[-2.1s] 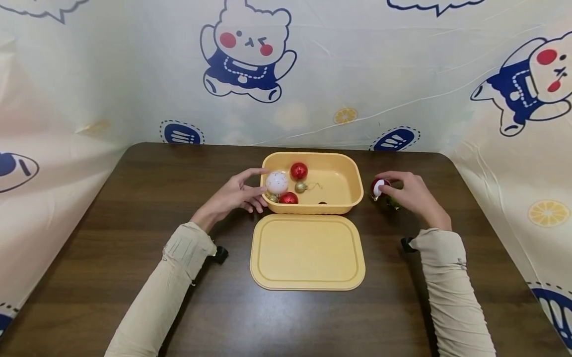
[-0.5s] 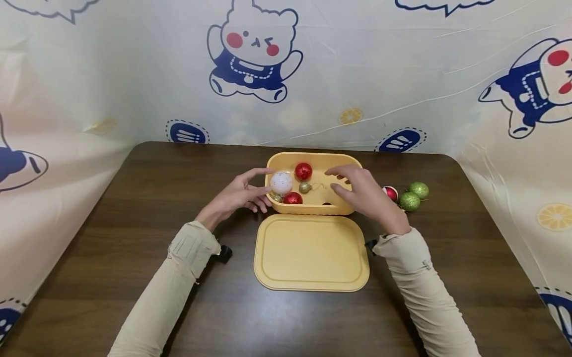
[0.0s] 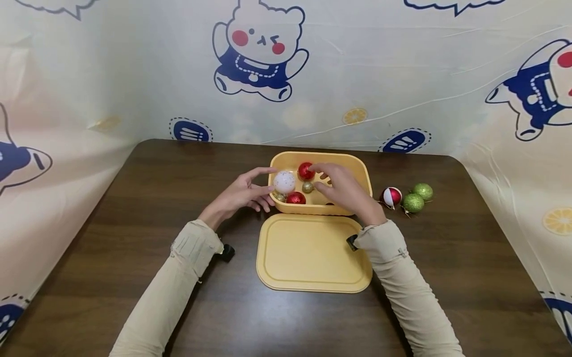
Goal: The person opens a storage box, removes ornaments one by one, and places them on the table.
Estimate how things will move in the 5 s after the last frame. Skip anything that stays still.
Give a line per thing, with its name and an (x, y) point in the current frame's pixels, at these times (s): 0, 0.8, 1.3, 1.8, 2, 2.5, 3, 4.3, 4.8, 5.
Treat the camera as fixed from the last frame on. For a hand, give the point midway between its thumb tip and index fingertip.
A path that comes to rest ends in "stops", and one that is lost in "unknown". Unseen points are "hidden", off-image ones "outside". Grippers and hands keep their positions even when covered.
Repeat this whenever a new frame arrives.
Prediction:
shiny red ball ornament: (306, 172) (308, 173) (314, 178) (314, 175) (314, 172) (321, 160) (335, 153) (356, 161) (373, 170) (385, 171)
right hand: (303, 177) (297, 174) (300, 175) (300, 173) (300, 171) (312, 157) (327, 145) (349, 158) (367, 166) (378, 167)

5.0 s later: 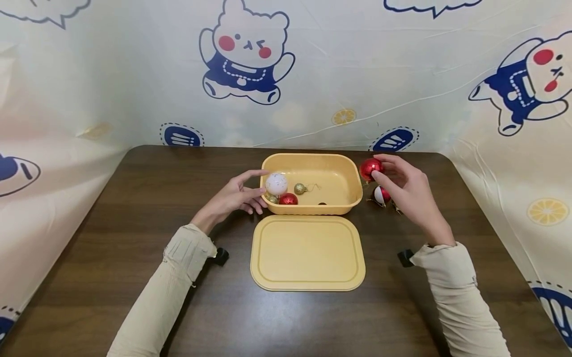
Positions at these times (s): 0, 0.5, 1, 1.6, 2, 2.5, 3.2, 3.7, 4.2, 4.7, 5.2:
shiny red ball ornament: (372, 170) (409, 168) (433, 180) (429, 195) stops
right hand: (366, 165) (404, 165) (427, 174) (424, 189) (422, 189) (430, 185) (409, 170) (374, 170) (337, 168) (301, 170) (276, 178)

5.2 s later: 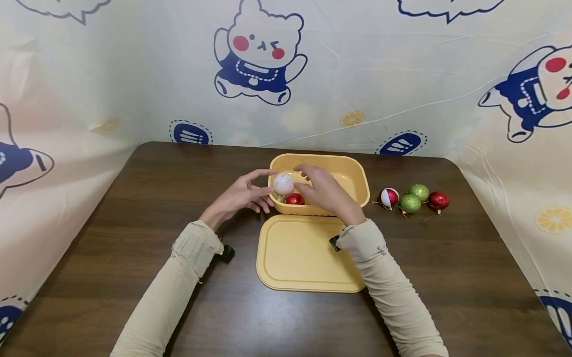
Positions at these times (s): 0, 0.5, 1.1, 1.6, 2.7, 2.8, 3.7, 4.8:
white speckled ball ornament: (283, 184) (283, 184) (285, 186) (288, 178) (306, 160) (306, 160) (312, 162) (331, 170)
right hand: (285, 177) (275, 183) (276, 181) (279, 173) (297, 157) (297, 156) (304, 158) (324, 167)

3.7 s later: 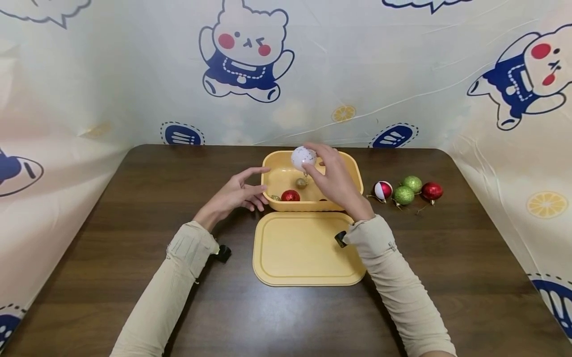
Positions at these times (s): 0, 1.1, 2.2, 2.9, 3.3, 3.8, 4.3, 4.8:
white speckled ball ornament: (303, 159) (322, 166) (362, 179) (403, 187) (425, 194) (423, 202) stops
right hand: (295, 155) (314, 163) (356, 177) (399, 185) (419, 191) (418, 197) (416, 200) (416, 196)

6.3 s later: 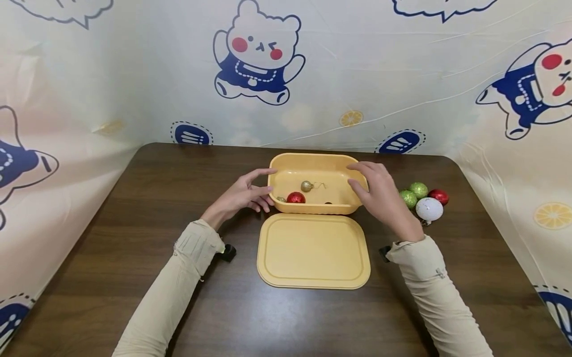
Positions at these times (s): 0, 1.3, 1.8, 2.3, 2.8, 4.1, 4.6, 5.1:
small gold ball ornament: (307, 186) (305, 186) (307, 191) (306, 190) (306, 185) (317, 165) (325, 165) (348, 173)
right hand: (341, 175) (295, 185) (296, 192) (295, 190) (296, 185) (307, 164) (316, 164) (339, 173)

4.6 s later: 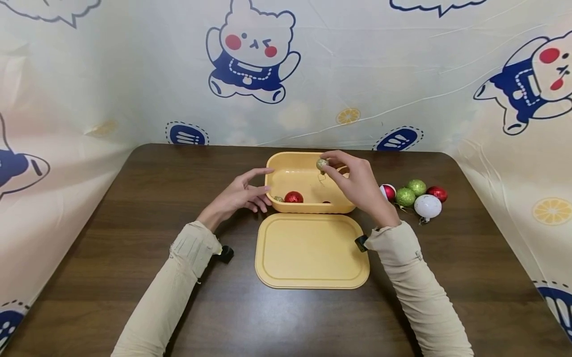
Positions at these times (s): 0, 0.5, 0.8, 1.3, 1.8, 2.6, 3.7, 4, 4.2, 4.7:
small gold ball ornament: (322, 164) (345, 172) (356, 174) (376, 180) (400, 187) (406, 212) (404, 216) (404, 218) (404, 218) hidden
right hand: (313, 163) (336, 171) (347, 174) (369, 179) (391, 187) (396, 213) (399, 213) (391, 204) (381, 196) (353, 182)

